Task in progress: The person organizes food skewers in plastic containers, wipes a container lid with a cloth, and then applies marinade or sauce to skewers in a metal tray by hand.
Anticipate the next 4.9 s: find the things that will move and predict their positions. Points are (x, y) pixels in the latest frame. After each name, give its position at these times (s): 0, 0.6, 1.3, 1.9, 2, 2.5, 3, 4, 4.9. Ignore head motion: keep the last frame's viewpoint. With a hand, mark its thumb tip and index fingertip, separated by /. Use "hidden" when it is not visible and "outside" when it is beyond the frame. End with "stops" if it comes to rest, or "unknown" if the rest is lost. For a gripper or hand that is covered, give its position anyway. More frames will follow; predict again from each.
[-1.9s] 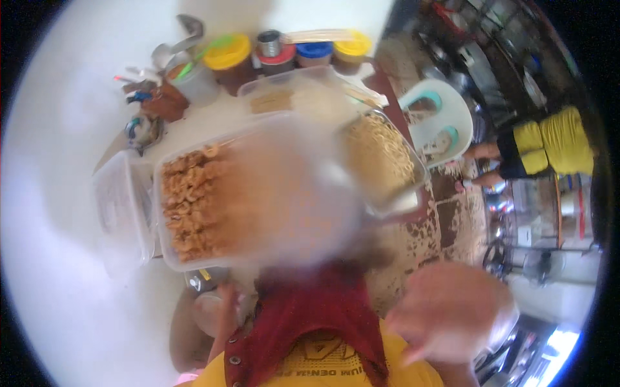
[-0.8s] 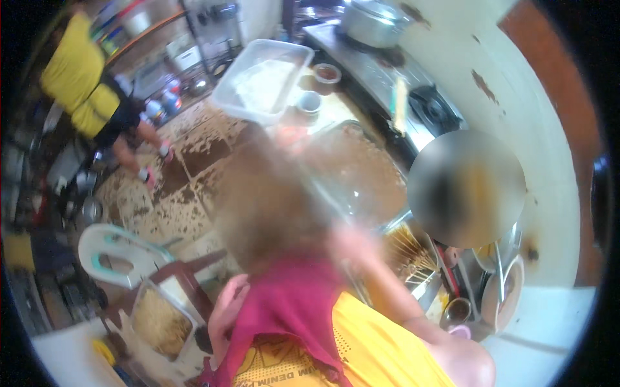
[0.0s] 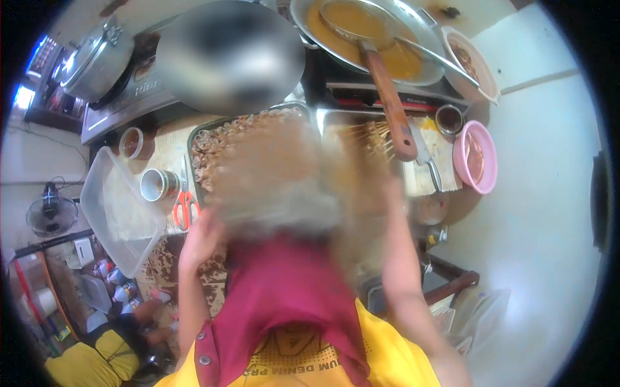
bamboo skewer with meat pieces: hidden hidden hidden (258, 121) (250, 129) (266, 130) (273, 133) (320, 159) (299, 175)
left hand: (223, 225)/(218, 213) (312, 195)/(311, 178) (238, 150)/(239, 138) (260, 148)/(269, 144) (257, 143)/(266, 140) (272, 152)/(279, 149) (280, 179)/(286, 169) (248, 168)/(243, 162) (261, 143)/(260, 140)
right hand: (378, 178)/(380, 180) (374, 179)/(371, 180) (310, 181)/(315, 185) (281, 170)/(274, 166) (270, 170)/(267, 166) (284, 166)/(279, 167) (289, 169)/(287, 172) (339, 197)/(333, 197) (330, 208)/(326, 206)

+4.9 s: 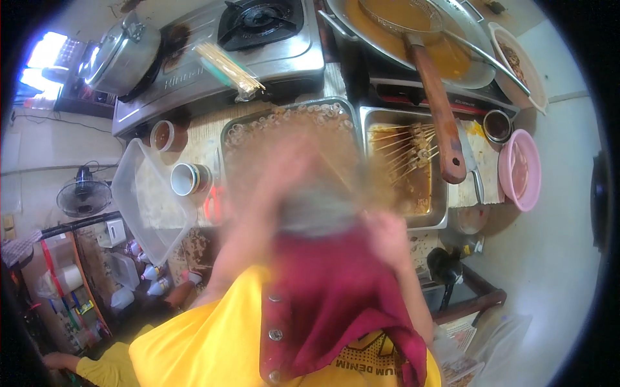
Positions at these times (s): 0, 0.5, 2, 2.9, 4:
bamboo skewer with meat pieces: (337, 177) (345, 164) (350, 171) (364, 172) (399, 192)
left hand: (299, 140)/(298, 136) (311, 136)/(311, 132) (322, 132)/(323, 132) (367, 161)/(368, 160) (370, 165)/(374, 159)
right hand: (367, 217)/(363, 215) (366, 214)/(364, 210) (370, 209)/(365, 208) (376, 195)/(368, 194) (408, 231)/(402, 228)

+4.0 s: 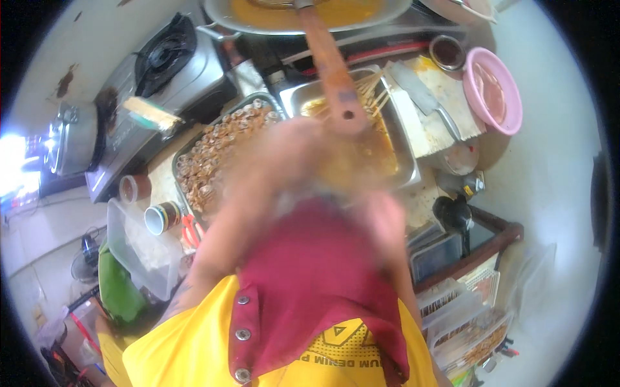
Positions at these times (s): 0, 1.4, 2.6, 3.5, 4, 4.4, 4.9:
bamboo skewer with meat pieces: (347, 163) (296, 165) (304, 152) (285, 173) (285, 174) (283, 162) (355, 151)
left hand: (310, 146)/(313, 138) (256, 134)/(257, 131) (259, 171)/(256, 163) (236, 144)/(238, 137) (242, 146)/(244, 139) (262, 151)/(265, 147) (315, 146)/(315, 139)
right hand: (367, 201)/(362, 199) (329, 200)/(324, 200) (333, 181)/(326, 180) (321, 204)/(316, 203) (319, 204)/(315, 202) (315, 196)/(312, 194) (369, 184)/(364, 182)

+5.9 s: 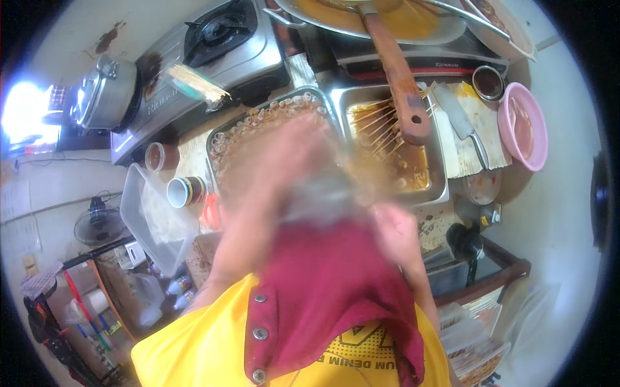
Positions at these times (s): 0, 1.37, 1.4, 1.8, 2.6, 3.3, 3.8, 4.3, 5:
bamboo skewer with meat pieces: (349, 169) (337, 160) (337, 160) (337, 149) (332, 159) stops
left hand: (303, 124)/(306, 120) (305, 128)/(303, 122) (304, 129)/(303, 122) (310, 119)/(310, 111) (300, 115)/(302, 113) (303, 120)/(306, 121) (302, 116)/(309, 114) (315, 128)/(321, 126) (322, 133)/(329, 131)
right hand: (377, 211)/(371, 209) (363, 199)/(357, 197) (363, 199)/(357, 197) (367, 194)/(362, 193) (365, 200)/(361, 196) (362, 200)/(359, 197) (362, 199)/(357, 196) (359, 197)/(355, 194) (357, 197)/(353, 195)

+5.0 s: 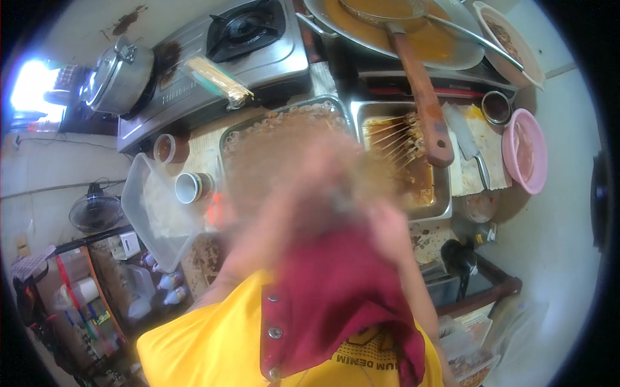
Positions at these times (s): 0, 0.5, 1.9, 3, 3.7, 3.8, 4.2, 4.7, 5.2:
bamboo skewer with meat pieces: (353, 170) (372, 159) (331, 178) (341, 170) (339, 167) (340, 168) (338, 160) (441, 176) (414, 183)
left hand: (341, 144)/(347, 142) (288, 165)/(285, 154) (287, 141)/(287, 136) (305, 133)/(309, 130) (308, 133)/(313, 132) (310, 135)/(314, 134) (319, 138)/(323, 137) (392, 180)/(399, 174) (369, 152)/(372, 146)
right hand: (370, 208)/(365, 206) (386, 199)/(378, 195) (365, 214)/(361, 213) (369, 206)/(363, 204) (364, 205)/(357, 203) (364, 205)/(358, 203) (365, 203)/(359, 200) (438, 218)/(432, 213) (416, 221)/(410, 216)

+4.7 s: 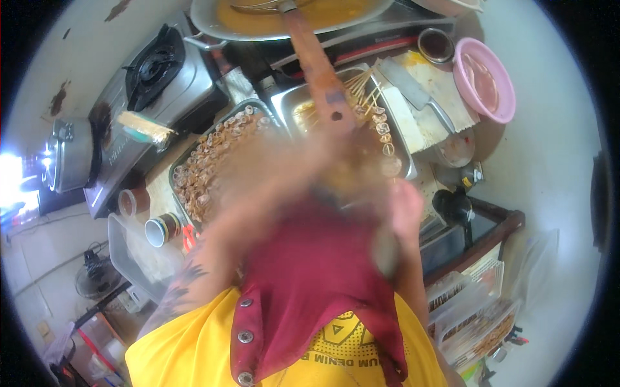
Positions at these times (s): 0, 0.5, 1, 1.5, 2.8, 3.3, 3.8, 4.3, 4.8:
bamboo skewer with meat pieces: (385, 138) (355, 157) (284, 166) (283, 160) (289, 152) (304, 148) (304, 163) (271, 183) (269, 185)
left hand: (338, 159)/(343, 150) (300, 142)/(302, 134) (240, 132)/(245, 127) (241, 130)/(245, 128) (254, 133)/(253, 130) (261, 202)/(261, 194) (259, 187)/(258, 184) (223, 158)/(224, 150) (222, 159)/(222, 154)
right hand: (395, 183)/(388, 180) (369, 196)/(362, 192) (330, 205)/(324, 204) (329, 203)/(324, 200) (319, 189)/(314, 186) (334, 179)/(328, 179) (334, 193)/(329, 191) (320, 207)/(318, 205) (317, 208)/(314, 205)

